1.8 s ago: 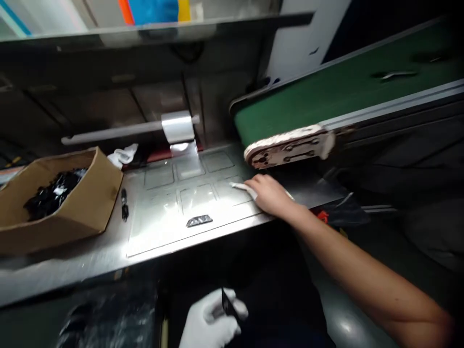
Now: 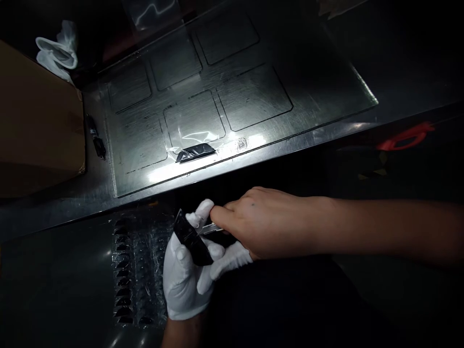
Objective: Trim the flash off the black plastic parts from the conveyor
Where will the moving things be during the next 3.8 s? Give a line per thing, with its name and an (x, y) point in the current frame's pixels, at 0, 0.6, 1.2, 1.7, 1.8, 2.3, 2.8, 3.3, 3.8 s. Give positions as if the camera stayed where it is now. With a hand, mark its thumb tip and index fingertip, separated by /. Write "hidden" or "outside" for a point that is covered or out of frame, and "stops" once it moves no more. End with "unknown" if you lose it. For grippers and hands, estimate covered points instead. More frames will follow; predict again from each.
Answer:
white utility knife marked A06: (216, 227) (230, 203) (216, 203) (250, 172) (246, 175) (217, 215) (218, 219) (214, 216) (212, 220)
black plastic part: (192, 239) (196, 232) (210, 233) (213, 237) (214, 240) (177, 231) (177, 229) (166, 235) (171, 240)
left hand: (178, 244)/(202, 208) (187, 234)/(197, 208) (208, 235)/(218, 218) (205, 229)/(223, 225) (204, 231)/(223, 233) (170, 237)/(171, 213) (170, 234)/(171, 212) (174, 235)/(161, 218) (191, 236)/(171, 223)
right hand: (232, 241)/(218, 225) (236, 210)/(224, 215) (236, 198)/(215, 198) (235, 200)/(232, 211) (231, 206)/(233, 215) (240, 214)/(225, 218) (238, 213)/(233, 218) (240, 211)/(220, 214) (234, 219)/(219, 216)

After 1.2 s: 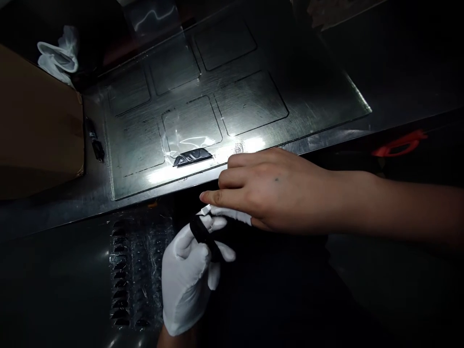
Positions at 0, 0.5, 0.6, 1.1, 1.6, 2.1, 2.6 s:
white utility knife marked A06: (212, 208) (245, 177) (241, 181) (212, 219) (213, 223) (209, 220) (207, 224)
black plastic part: (205, 238) (208, 241) (209, 244) (172, 236) (172, 234) (161, 239) (166, 245)
left hand: (203, 239)/(213, 222) (200, 234)/(219, 229) (199, 235)/(219, 237) (164, 242)/(166, 218) (165, 238)/(166, 217) (169, 240)/(156, 222) (185, 241)/(166, 228)
right hand: (231, 203)/(211, 202) (230, 205)/(227, 216) (225, 211)/(228, 220) (234, 219)/(220, 223) (233, 218)/(228, 222) (235, 216)/(216, 218) (229, 224)/(215, 220)

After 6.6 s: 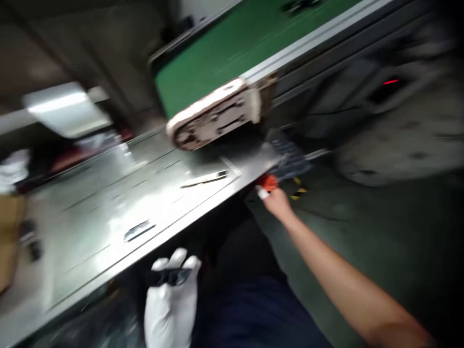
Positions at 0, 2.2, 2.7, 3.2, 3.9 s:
white utility knife marked A06: (206, 179) (212, 180) (209, 174) (153, 217) (207, 180)
black plastic part: (170, 277) (137, 217) stops
right hand: (256, 191)/(256, 191) (210, 181)/(197, 175) (198, 184)/(196, 177) (144, 213)/(129, 217) (218, 177)/(195, 177)

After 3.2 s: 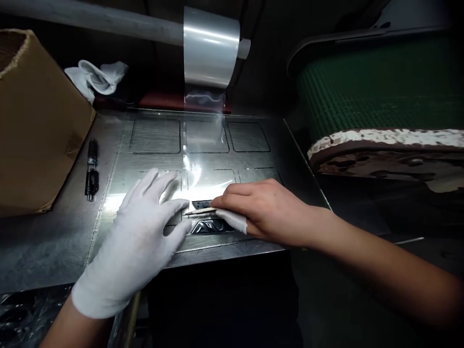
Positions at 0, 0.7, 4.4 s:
white utility knife marked A06: (214, 210) (286, 203) (305, 201)
black plastic part: (204, 204) (204, 204) (215, 203)
left hand: (191, 217)/(192, 208) (200, 232)/(207, 218) (209, 204)/(212, 202)
right hand: (234, 213)/(211, 206) (325, 217)/(296, 199) (220, 248)/(218, 240)

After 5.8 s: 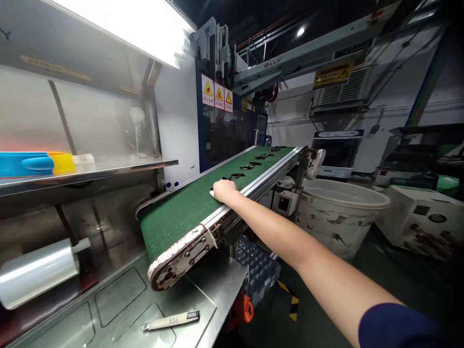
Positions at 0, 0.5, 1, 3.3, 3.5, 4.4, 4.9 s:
black plastic part: (226, 180) (215, 184) outside hidden hidden hidden hidden
black plastic part: (237, 176) (237, 176) (237, 176) (237, 176) (237, 176) (221, 172) outside
right hand: (211, 194)/(214, 189) (211, 188)/(216, 186) outside (226, 333)/(232, 339) (236, 228)/(240, 231) (219, 171)/(222, 170) outside

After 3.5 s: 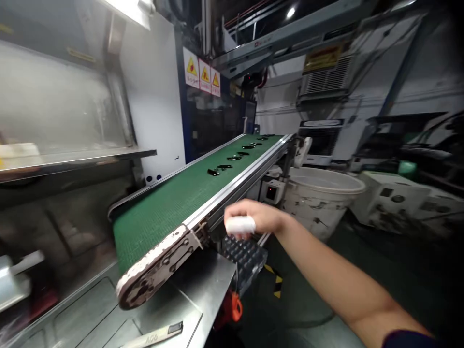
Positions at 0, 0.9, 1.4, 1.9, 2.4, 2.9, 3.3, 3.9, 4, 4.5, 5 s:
black plastic part: (215, 172) (206, 162) hidden hidden hidden hidden hidden outside hidden outside hidden
right hand: (222, 228)/(226, 230) (203, 160)/(207, 160) unknown

